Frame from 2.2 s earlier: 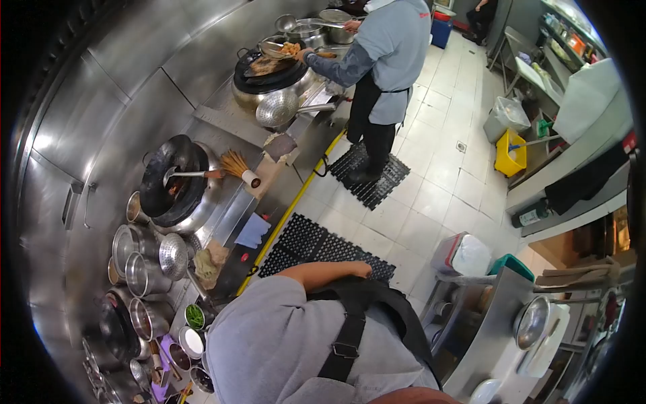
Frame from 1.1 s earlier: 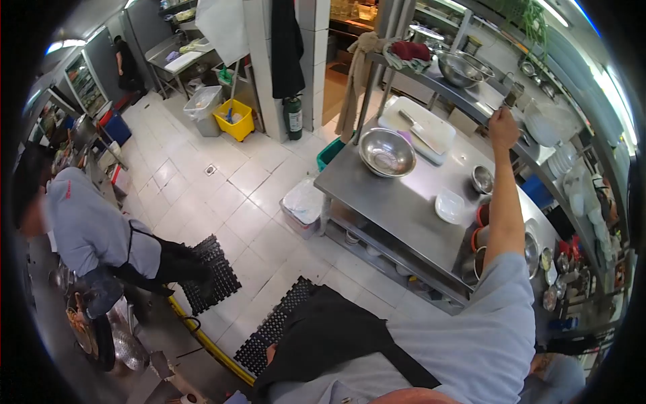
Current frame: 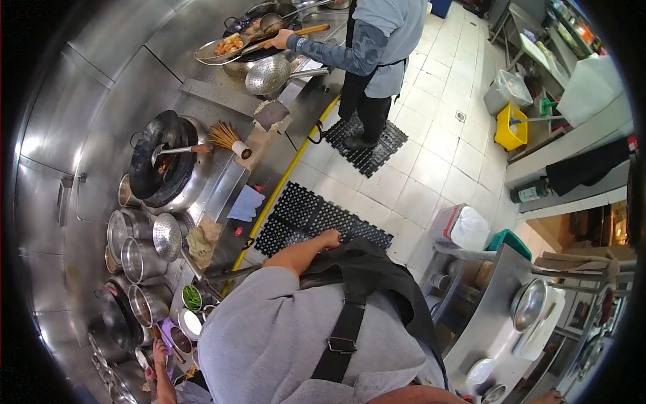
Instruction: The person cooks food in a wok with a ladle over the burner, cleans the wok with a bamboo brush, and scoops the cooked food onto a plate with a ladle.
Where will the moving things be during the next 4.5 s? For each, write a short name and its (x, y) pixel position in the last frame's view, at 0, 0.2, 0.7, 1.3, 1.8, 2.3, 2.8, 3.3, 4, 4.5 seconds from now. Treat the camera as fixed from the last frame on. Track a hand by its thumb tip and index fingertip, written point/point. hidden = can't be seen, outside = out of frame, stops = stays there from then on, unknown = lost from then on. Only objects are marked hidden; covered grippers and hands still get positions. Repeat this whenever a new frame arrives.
steel ladle with wooden handle: (180, 150) (180, 150) (180, 150) (180, 150) (180, 150) (180, 150) (170, 151) (171, 134) (168, 150) (167, 150)
olive green cloth: (200, 245) (200, 245) (200, 245) (200, 245) (201, 235) (208, 241) (221, 244) (203, 231) (181, 179) (194, 201)
sauced fried chicken wings: (229, 44) (229, 44) (229, 44) (229, 44) (229, 44) (229, 44) (229, 44) (229, 44) (134, 164) (123, 147)
left hand: (333, 244)/(332, 245) (333, 242)/(334, 243) (334, 249)/(335, 247) (284, 268)/(284, 266) (204, 239)/(185, 232) (199, 235)/(195, 232) (198, 238)/(211, 224) (182, 227)/(193, 217) (168, 175)/(173, 173) (177, 192)/(181, 190)

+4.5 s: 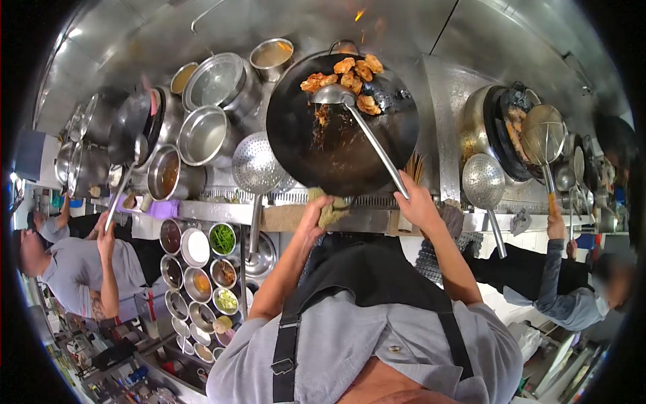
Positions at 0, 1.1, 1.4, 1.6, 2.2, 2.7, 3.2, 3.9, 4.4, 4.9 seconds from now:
black wok: (342, 123) (339, 113) (340, 125) (340, 115) (341, 113) (342, 103) (341, 103) (345, 105) (340, 139) (337, 139)
steel ladle with wooden handle: (373, 141) (380, 166) (376, 146) (379, 169) (369, 144) (410, 147) (404, 149) (407, 163) (389, 183) (396, 188)
olive green cloth: (329, 207) (338, 178) (333, 211) (336, 180) (334, 186) (330, 161) (334, 165) (333, 164) (319, 222) (319, 221)
sauced fried chicken wings: (348, 79) (343, 111) (347, 72) (347, 110) (356, 111) (343, 105) (341, 107) (341, 108) (335, 144) (337, 141)
left hand: (331, 192)/(334, 189) (337, 167)/(341, 166) (333, 195)/(339, 190) (335, 170)/(338, 169) (333, 177)/(338, 175) (334, 152)/(335, 149) (331, 148)/(335, 150) (334, 155)/(335, 153) (322, 212)/(321, 207) (321, 211)/(326, 207)
right hand: (398, 193)/(401, 171) (411, 213)/(410, 189) (400, 200)/(404, 176) (411, 226)/(408, 202) (390, 202)/(394, 179) (412, 192)/(412, 187) (415, 203)/(416, 189) (418, 224)/(419, 211) (413, 247)/(412, 230) (417, 251)/(417, 232)

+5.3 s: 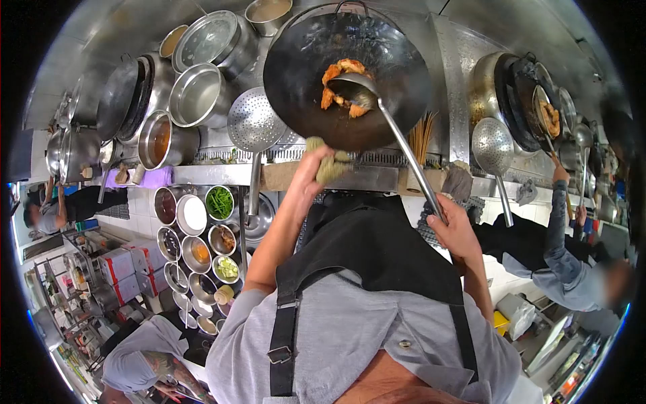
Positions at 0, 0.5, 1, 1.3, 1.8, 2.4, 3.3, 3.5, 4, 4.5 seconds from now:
black wok: (346, 81) (346, 76) (348, 61) (348, 66) (343, 78) (347, 70) (346, 65) stops
steel ladle with wooden handle: (402, 143) (388, 93) (388, 104) (394, 123) (384, 93) (389, 102) (395, 126) (394, 121) (394, 131) (385, 122)
olive green cloth: (329, 163) (332, 167) (344, 140) (340, 136) (336, 168) (336, 159) (340, 133) stops
sauced fried chicken wings: (343, 86) (355, 27) (354, 41) (355, 58) (360, 33) (355, 28) (356, 62) (354, 62) (351, 67) (357, 50)
left hand: (332, 147)/(334, 145) (336, 150)/(339, 146) (343, 132)/(345, 129) (342, 127)/(342, 126) (339, 151)/(340, 142) (339, 143)/(342, 139) (342, 122)/(344, 121) stops
right hand: (432, 220)/(428, 201) (413, 154)/(417, 131) (415, 158)/(419, 135) (422, 177)/(423, 154) (399, 155)/(403, 133) (415, 164)/(420, 142) (424, 186)/(423, 159) (420, 173)/(421, 148) (422, 186)/(425, 161) (401, 183)/(410, 158)

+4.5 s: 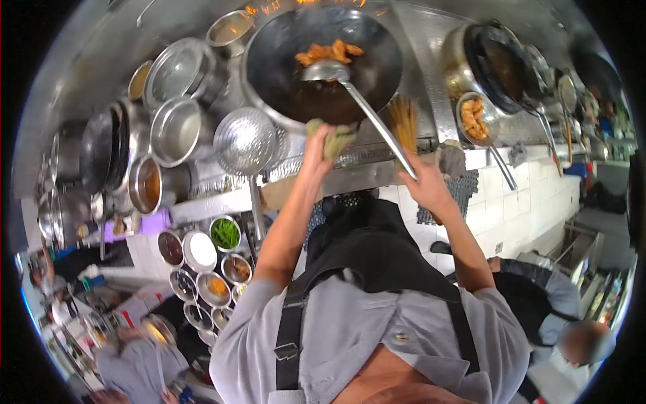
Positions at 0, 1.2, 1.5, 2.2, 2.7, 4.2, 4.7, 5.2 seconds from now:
black wok: (323, 68) (319, 51) stops
steel ladle with wooden handle: (373, 119) (374, 113) (374, 113) (374, 113) (374, 113) (333, 102) (159, 185) (158, 185)
olive green cloth: (332, 139) (329, 156) (340, 213) (295, 241) (283, 255) (305, 211) (276, 245) (264, 250)
perforated steel skimmer: (476, 119) (473, 118) (475, 121) (334, 84) (241, 109) (476, 117) stops
plain fried chicken pieces: (473, 118) (473, 118) (476, 121) (329, 83) (242, 147) stops
left hand: (333, 129)/(336, 128) (327, 142)/(329, 142) (343, 203)/(342, 196) (296, 234)/(299, 225) (280, 248)/(283, 237) (297, 202)/(309, 193) (271, 241)/(273, 224) (257, 247)/(261, 232)
right hand: (404, 176)/(407, 149) (487, 158)/(494, 156) (483, 176)/(483, 178) (397, 200)/(388, 186) (320, 172)/(321, 149) (366, 159)/(352, 144) (169, 196)/(174, 194) (168, 198)/(171, 195)

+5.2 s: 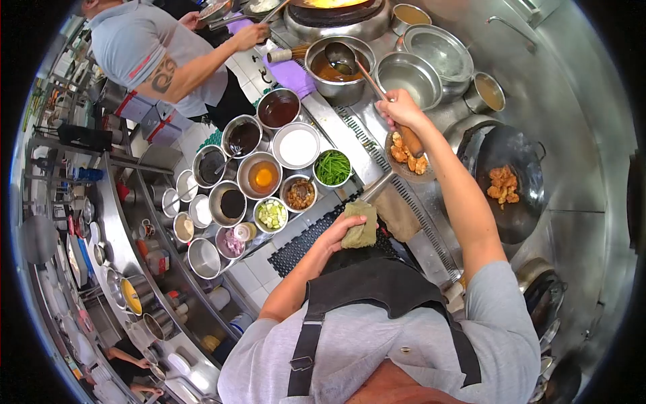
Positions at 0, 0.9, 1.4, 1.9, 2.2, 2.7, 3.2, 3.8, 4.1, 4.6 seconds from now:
black wok: (508, 184) (508, 184) (507, 193) (506, 194) (505, 195) (506, 198) (496, 200) (505, 199) (507, 187) (495, 194)
steel ladle with wooden handle: (373, 85) (514, 249) (498, 253) (498, 256) (496, 259) (500, 260) (502, 256) (509, 257) (504, 266) (499, 241)
olive green cloth: (359, 224) (458, 232) (475, 230) (473, 221) (477, 233) (470, 237) (446, 250) (469, 233) (451, 243) (452, 234)
sauced fried chicken wings: (503, 186) (503, 186) (497, 186) (504, 194) (503, 191) (505, 190) (520, 183) (510, 186) (518, 178) (500, 190)
left hand: (364, 218)/(371, 212) (467, 215)/(467, 222) (482, 227)/(480, 225) (483, 220)/(480, 219) (487, 229)/(485, 229) (477, 234)/(475, 232) (460, 243)/(461, 239) (480, 228)/(479, 227) (462, 238)/(465, 232) (464, 230)/(463, 229)
right hand: (378, 106)/(383, 110) (502, 266)/(505, 259) (487, 296)/(499, 281) (482, 295)/(492, 284) (484, 298)/(496, 284) (485, 301)/(496, 288) (486, 295)/(499, 284) (488, 294)/(498, 284) (487, 277)/(486, 274) (499, 259)/(495, 252)

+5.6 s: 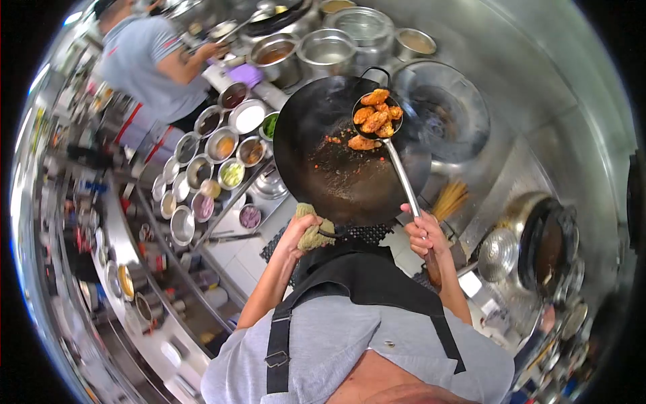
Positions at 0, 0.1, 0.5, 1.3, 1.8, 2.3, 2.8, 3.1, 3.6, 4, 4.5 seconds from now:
black wok: (351, 151) (309, 168) (210, 252) (178, 351) (194, 371) (214, 388) (210, 387) (211, 388) (210, 388) (207, 388) (204, 386)
steel ladle with wooden handle: (402, 177) (374, 186) (263, 247) (173, 333) (169, 338) (156, 353) (157, 341) (158, 338) (160, 335) (160, 336) (154, 341)
olive green cloth: (314, 229) (292, 258) (250, 322) (227, 370) (233, 369) (247, 382) (232, 373) (233, 375) (235, 378) (234, 380) (229, 376)
sauced fried chicken wings: (376, 115) (332, 123) (204, 235) (157, 353) (169, 368) (158, 380) (157, 360) (162, 361) (166, 359) stops
left hand: (319, 220)/(320, 215) (294, 248)/(294, 240) (245, 316)/(244, 310) (220, 370)/(221, 365) (226, 373)/(227, 366) (241, 385)/(242, 379) (229, 379)/(230, 372) (230, 379)/(230, 373) (230, 382)/(232, 374) (228, 383)/(229, 376) (225, 381)/(226, 375)
right hand: (419, 218)/(405, 207) (401, 230)/(385, 220) (307, 264)/(292, 264) (182, 327)/(187, 329) (163, 321)/(171, 323) (149, 338)/(157, 341) (161, 333)/(162, 331) (161, 328)/(161, 327) (164, 324)/(163, 326) (164, 323)/(159, 325) (159, 328)/(161, 329)

